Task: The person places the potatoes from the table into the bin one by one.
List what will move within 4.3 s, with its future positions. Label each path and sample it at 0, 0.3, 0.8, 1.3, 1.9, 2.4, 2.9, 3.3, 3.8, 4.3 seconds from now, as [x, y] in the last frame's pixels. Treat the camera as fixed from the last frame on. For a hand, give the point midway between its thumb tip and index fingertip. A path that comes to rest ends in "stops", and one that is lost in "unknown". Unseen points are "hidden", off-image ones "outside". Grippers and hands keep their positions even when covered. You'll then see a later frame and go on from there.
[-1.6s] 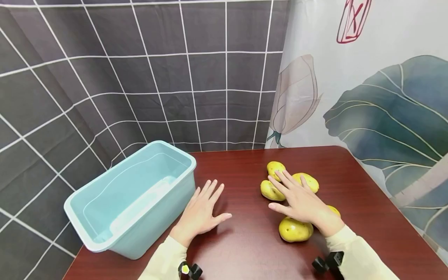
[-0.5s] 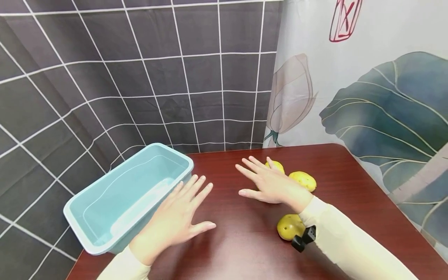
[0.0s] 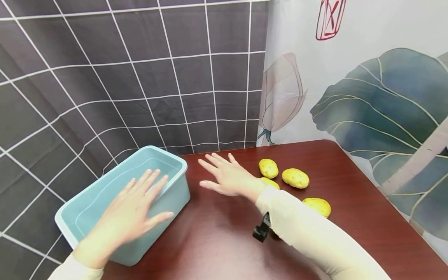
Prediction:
light blue plastic bin: [126, 204] [126, 204] [129, 205] [129, 204] [140, 202] [164, 197] [186, 193] [197, 191] [209, 190] [212, 190]
left hand: [172, 196] [139, 191] [116, 193] [110, 188] [129, 189] [167, 193] [216, 202] [239, 207] [256, 201] [258, 200]
right hand: [202, 173] [186, 168] [172, 167] [172, 168] unknown

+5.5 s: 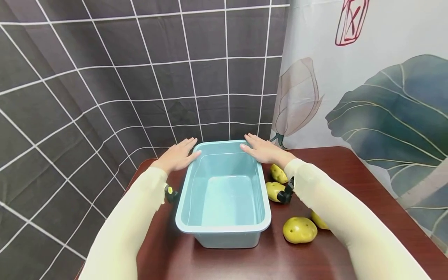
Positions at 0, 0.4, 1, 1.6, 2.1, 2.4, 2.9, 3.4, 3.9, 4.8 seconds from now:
light blue plastic bin: [224, 193] [224, 193] [225, 197] [227, 201] [229, 204] stops

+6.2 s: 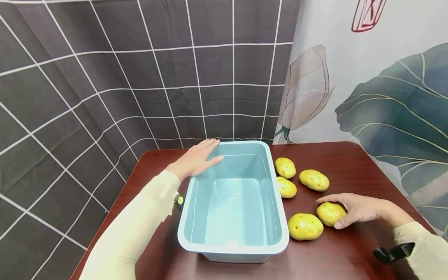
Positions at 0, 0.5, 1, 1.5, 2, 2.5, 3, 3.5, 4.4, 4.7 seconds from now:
yellow potato: [333, 215] [330, 213] [325, 204] [321, 194] [310, 179] [299, 169] [279, 158] [253, 160] [233, 167] [231, 170]
right hand: [331, 213] [328, 213] [323, 205] [318, 193] [307, 180] [296, 170] [275, 160] [250, 163] [227, 171] [225, 175]

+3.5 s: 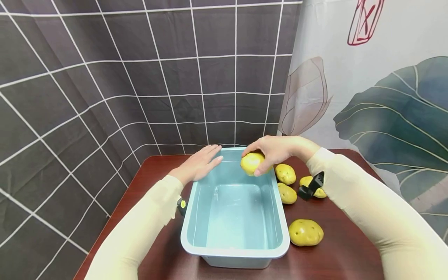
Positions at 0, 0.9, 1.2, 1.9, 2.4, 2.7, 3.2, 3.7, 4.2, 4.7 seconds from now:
yellow potato: [255, 164] [234, 172] [233, 174] [225, 192] [224, 196] [224, 196] [224, 197] [223, 197] [223, 197] [216, 222]
right hand: [251, 167] [229, 175] [227, 179] [222, 199] [221, 203] [221, 203] [224, 201] [219, 200] [221, 200] [219, 198]

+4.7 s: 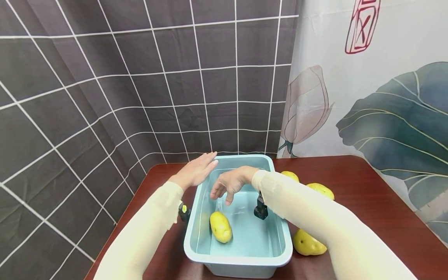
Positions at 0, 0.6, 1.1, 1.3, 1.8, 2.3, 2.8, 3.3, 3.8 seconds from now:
right hand: [221, 203] [221, 196] [235, 179] [243, 174] [275, 168] [306, 175] [316, 189] [315, 201] [315, 215]

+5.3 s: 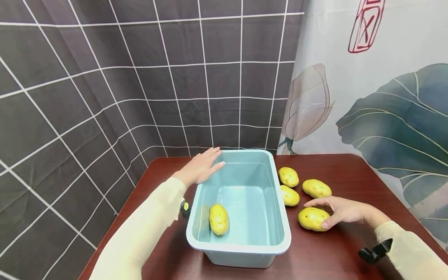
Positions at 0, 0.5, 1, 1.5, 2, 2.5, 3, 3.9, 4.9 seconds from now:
yellow potato: [315, 219] [316, 218] [316, 218] [315, 218] [314, 219] [314, 218] [308, 207] [304, 184] [271, 170]
right hand: [316, 215] [315, 212] [313, 215] [312, 218] [311, 218] [312, 218] [307, 205] [304, 182] [273, 170]

